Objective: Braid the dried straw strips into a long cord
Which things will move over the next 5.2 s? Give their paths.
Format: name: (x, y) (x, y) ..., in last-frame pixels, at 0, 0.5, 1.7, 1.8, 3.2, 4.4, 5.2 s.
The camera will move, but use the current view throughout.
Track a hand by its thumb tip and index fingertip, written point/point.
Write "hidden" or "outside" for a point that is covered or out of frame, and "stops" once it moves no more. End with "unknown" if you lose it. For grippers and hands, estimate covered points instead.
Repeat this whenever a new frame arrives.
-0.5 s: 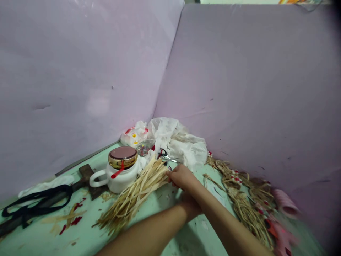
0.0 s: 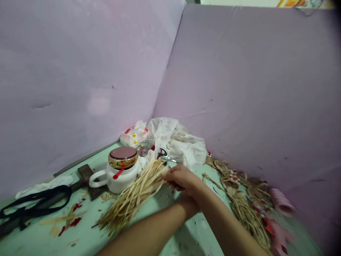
dried straw strip: (152, 189) outside (219, 225) (219, 225) (204, 235) (207, 245) (207, 248)
right hand: (163, 176)/(168, 180) (269, 230)/(269, 231) (217, 203)/(212, 204) (218, 204)/(212, 204) (213, 203)/(215, 206) (211, 201)/(211, 200) (210, 207)/(214, 215)

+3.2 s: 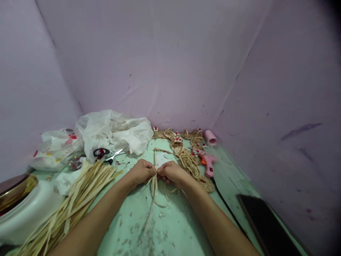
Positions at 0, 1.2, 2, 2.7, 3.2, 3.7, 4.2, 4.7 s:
dried straw strip: (151, 206) (155, 212) (155, 215) hidden hidden hidden hidden hidden
left hand: (157, 173)/(153, 177) (155, 174)/(151, 176) (154, 174)/(152, 176) (155, 173)/(153, 176) (156, 175)/(152, 178) (151, 176)/(150, 179) (151, 177)/(150, 180) (158, 182)/(154, 187)
right hand: (158, 174)/(158, 175) (155, 173)/(156, 172) (155, 178)/(159, 183) (159, 173)/(155, 175) (157, 171)/(158, 175) (157, 172)/(158, 177) (157, 174)/(158, 177) (158, 173)/(160, 175)

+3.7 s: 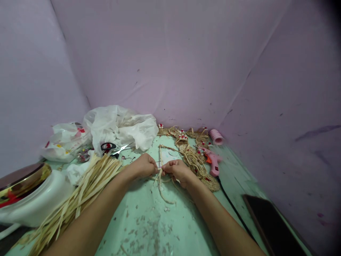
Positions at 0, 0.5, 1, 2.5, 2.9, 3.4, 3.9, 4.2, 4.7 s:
left hand: (156, 171)/(156, 174) (156, 172)/(155, 175) (163, 178)/(160, 182) (159, 171)/(158, 171) (161, 171)/(160, 176) (159, 171)/(155, 172) (160, 169)/(155, 170) (159, 170)/(155, 171) (159, 171)/(158, 173)
right hand: (162, 168)/(163, 172) (162, 169)/(163, 173) (164, 169)/(166, 170) (166, 171)/(165, 174) (167, 178)/(159, 180) (168, 176)/(158, 174) (168, 175)/(168, 177) (183, 165)/(180, 165) (163, 171)/(164, 172)

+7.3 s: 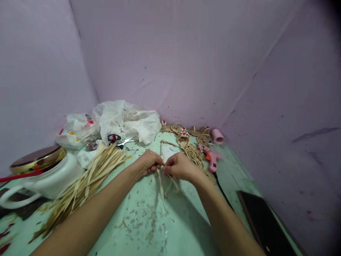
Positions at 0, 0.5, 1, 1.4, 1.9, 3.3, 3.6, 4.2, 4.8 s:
left hand: (163, 163)/(160, 164) (162, 164)/(161, 165) (161, 170)/(159, 172) (160, 162)/(160, 165) (161, 167)/(161, 168) (159, 168)/(157, 170) (166, 180)/(166, 176) (160, 167)/(161, 168) (161, 167)/(159, 169)
right hand: (166, 168)/(166, 171) (163, 164)/(164, 165) (163, 166)/(165, 167) (164, 165)/(166, 166) (163, 166)/(164, 167) (163, 168)/(164, 168) (164, 168)/(164, 166) (162, 166)/(163, 166) (182, 168)/(181, 171)

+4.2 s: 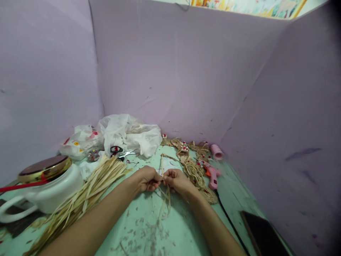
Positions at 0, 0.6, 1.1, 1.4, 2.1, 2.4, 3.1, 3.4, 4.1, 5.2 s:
dried straw strip: hidden hidden hidden hidden hidden hidden hidden hidden (112, 181) (136, 191)
left hand: (162, 181)/(162, 182) (162, 181)/(160, 183) (162, 184)/(161, 184) (160, 183)/(160, 183) (160, 181)/(161, 183) (160, 181)/(161, 183) (162, 181)/(156, 181) (161, 181)/(158, 182) (131, 170)/(131, 172) (152, 180)/(152, 181)
right hand: (164, 180)/(164, 180) (183, 184)/(182, 187) (175, 171)/(174, 174) (161, 180)/(164, 184) (163, 180)/(165, 182) (164, 180)/(165, 183) (165, 181)/(165, 186) (161, 179)/(161, 181) (161, 182)/(163, 185) (161, 182)/(162, 184)

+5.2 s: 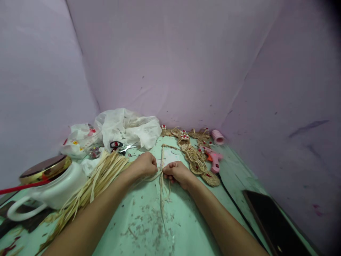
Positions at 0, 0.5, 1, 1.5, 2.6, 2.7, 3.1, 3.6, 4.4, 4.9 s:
dried straw strip: (140, 183) (144, 194) (153, 201) (171, 213) (185, 194) (183, 194) (182, 197) (170, 213) (170, 211) (172, 215)
left hand: (154, 170)/(154, 171) (160, 172)/(158, 176) (160, 172)/(158, 173) (162, 173)/(160, 173) (166, 171)/(162, 172) (165, 171)/(161, 171) (163, 173)/(159, 171) (162, 173)/(158, 171) (164, 172)/(160, 172) (166, 173)/(159, 173)
right hand: (162, 171)/(164, 174) (163, 171)/(164, 174) (163, 171)/(164, 173) (164, 171)/(166, 171) (165, 172)/(166, 173) (165, 173)/(166, 173) (167, 174)/(166, 174) (164, 178)/(163, 177) (165, 171)/(166, 172) (165, 185)/(168, 179)

